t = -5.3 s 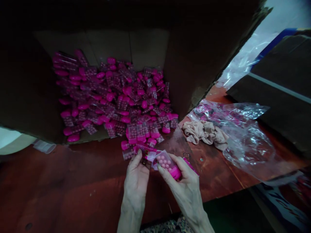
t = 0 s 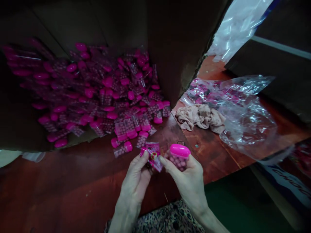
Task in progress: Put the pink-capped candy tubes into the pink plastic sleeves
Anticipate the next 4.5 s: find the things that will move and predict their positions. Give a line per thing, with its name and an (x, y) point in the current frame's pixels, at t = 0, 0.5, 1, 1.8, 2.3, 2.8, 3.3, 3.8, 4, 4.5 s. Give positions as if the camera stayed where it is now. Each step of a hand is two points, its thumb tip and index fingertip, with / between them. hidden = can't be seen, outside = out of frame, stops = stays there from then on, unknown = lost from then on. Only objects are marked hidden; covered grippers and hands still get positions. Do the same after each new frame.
pink-capped candy tube: (178, 157) (164, 161) (163, 162) (159, 165) (162, 164) (164, 166) (158, 158) stops
pink printed plastic sleeve: (152, 157) (147, 153) (148, 153) (147, 152) (151, 150) (151, 153) (143, 145) (142, 144) (145, 144) (149, 147)
left hand: (148, 150)/(150, 150) (142, 148)/(143, 149) (145, 150)/(146, 150) (155, 155)/(150, 149) (161, 157)/(159, 156) (161, 161)/(161, 162) (151, 150)/(151, 150) (152, 150)/(152, 149) (154, 154)/(154, 151) (155, 156)/(156, 156)
right hand: (161, 156)/(167, 153) (159, 160)/(159, 164) (159, 162)/(157, 166) (150, 170)/(153, 153) (154, 167)/(162, 147) (156, 173)/(159, 148) (157, 163)/(154, 161) (156, 164)/(153, 159) (157, 165)/(154, 156) (157, 162)/(155, 158)

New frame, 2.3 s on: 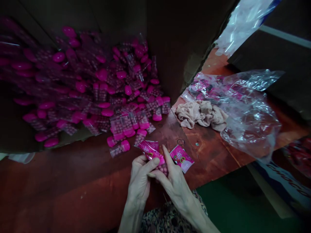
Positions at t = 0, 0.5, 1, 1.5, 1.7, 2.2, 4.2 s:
pink-capped candy tube: (161, 164) (163, 167) (158, 158) (157, 159) (157, 160) (155, 159) hidden
pink printed plastic sleeve: (150, 151) (150, 154) (141, 146) (140, 145) (143, 144) (148, 147) hidden
left hand: (160, 158)/(158, 157) (161, 164)/(161, 164) (150, 151)/(149, 150) (150, 151)/(150, 150) (153, 155)/(153, 152) (154, 157)/(155, 157) (66, 212)/(74, 210)
right hand: (153, 168)/(161, 146) (155, 175)/(158, 148) (156, 164)/(153, 162) (156, 166)/(152, 160) (156, 166)/(153, 157) (156, 163)/(153, 159) (140, 144)/(142, 137)

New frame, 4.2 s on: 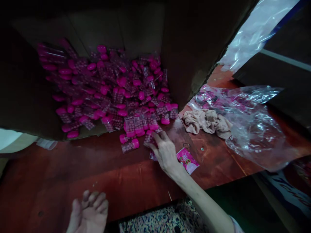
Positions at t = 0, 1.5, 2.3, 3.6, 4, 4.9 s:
pink-capped candy tube: (148, 137) (148, 137) (148, 137) (148, 139) (148, 159) (149, 163)
pink printed plastic sleeve: (154, 156) (158, 156) (155, 160) (128, 155) (129, 154) (132, 153)
left hand: (84, 192)/(90, 192) (155, 176)/(159, 166) (149, 157)/(147, 158) (125, 150)/(125, 148) (126, 148)/(128, 147) (135, 147)/(134, 147)
right hand: (150, 142)/(152, 136) (165, 159)/(159, 156) (152, 165)/(152, 172) (146, 142)/(151, 136) (147, 163)/(149, 150) (151, 165)/(148, 150)

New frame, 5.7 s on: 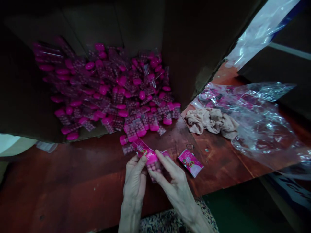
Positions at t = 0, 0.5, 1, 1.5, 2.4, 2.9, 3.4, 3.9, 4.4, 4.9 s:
pink printed plastic sleeve: (142, 150) (140, 151) (143, 150) (143, 149) (150, 149) (149, 147) (143, 150) (145, 148) (147, 150) (139, 151)
left hand: (146, 155)/(146, 152) (148, 155)/(144, 150) (150, 151)/(154, 149) (155, 155)/(158, 154) (159, 157)/(164, 158) (155, 157)/(163, 155) (150, 158)/(161, 151) (146, 158)/(158, 151) (152, 159)/(159, 160) (140, 154)/(151, 152)
right hand: (154, 170)/(156, 150) (154, 170)/(153, 163) (156, 168)/(152, 161) (157, 169)/(153, 161) (160, 171)/(155, 161) (158, 170)/(155, 163) (158, 167)/(151, 168) (158, 170)/(152, 169) (155, 172)/(150, 163) (151, 174)/(145, 166)

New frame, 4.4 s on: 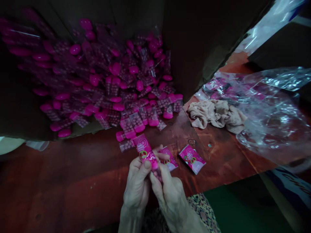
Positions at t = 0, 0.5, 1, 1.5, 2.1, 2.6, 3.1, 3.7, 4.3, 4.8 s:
pink-capped candy tube: (156, 170) (152, 171) (150, 167) (150, 164) (151, 164) (157, 159) (165, 154) (165, 152) (165, 152) (163, 159)
pink printed plastic sleeve: (144, 150) (135, 150) (135, 149) (135, 148) (128, 147) (136, 148) (140, 149) (149, 150) (151, 160) (139, 157)
left hand: (150, 160)/(158, 159) (137, 153)/(150, 151) (140, 148)/(147, 152) (141, 148)/(142, 155) (131, 145)/(133, 147) (136, 147)/(143, 145) (139, 146)/(145, 144) (154, 150)/(155, 150) (144, 151)/(143, 151) (131, 149)/(132, 146)
right hand: (153, 173)/(149, 162) (150, 175)/(143, 166) (152, 172)/(147, 155) (153, 168)/(146, 152) (154, 166)/(148, 153) (159, 163)/(157, 148) (166, 156)/(165, 144) (162, 161)/(160, 152) (172, 158)/(166, 160) (163, 161)/(166, 155)

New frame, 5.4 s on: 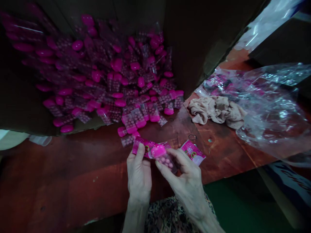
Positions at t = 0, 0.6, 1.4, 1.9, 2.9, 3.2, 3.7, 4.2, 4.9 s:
pink-capped candy tube: (162, 157) (166, 156) (167, 157) (167, 160) (160, 156) (161, 158) (159, 159) (156, 157) (155, 163)
pink printed plastic sleeve: (144, 148) (150, 141) (154, 142) (154, 143) (147, 139) (150, 144) (146, 143) (144, 143) (143, 147)
left hand: (143, 143)/(144, 142) (157, 143)/(155, 142) (159, 146)/(162, 142) (158, 153)/(166, 146) (153, 144)/(158, 142) (158, 150)/(163, 148) (150, 149)/(157, 147) (153, 152)/(156, 148) (151, 153)/(160, 150)
right hand: (161, 161)/(163, 153) (161, 159)/(162, 151) (162, 161)/(163, 151) (162, 164)/(162, 155) (160, 164)/(157, 163) (160, 164)/(157, 167) (157, 165)/(155, 171) (155, 163)/(156, 172) (153, 166)/(149, 170)

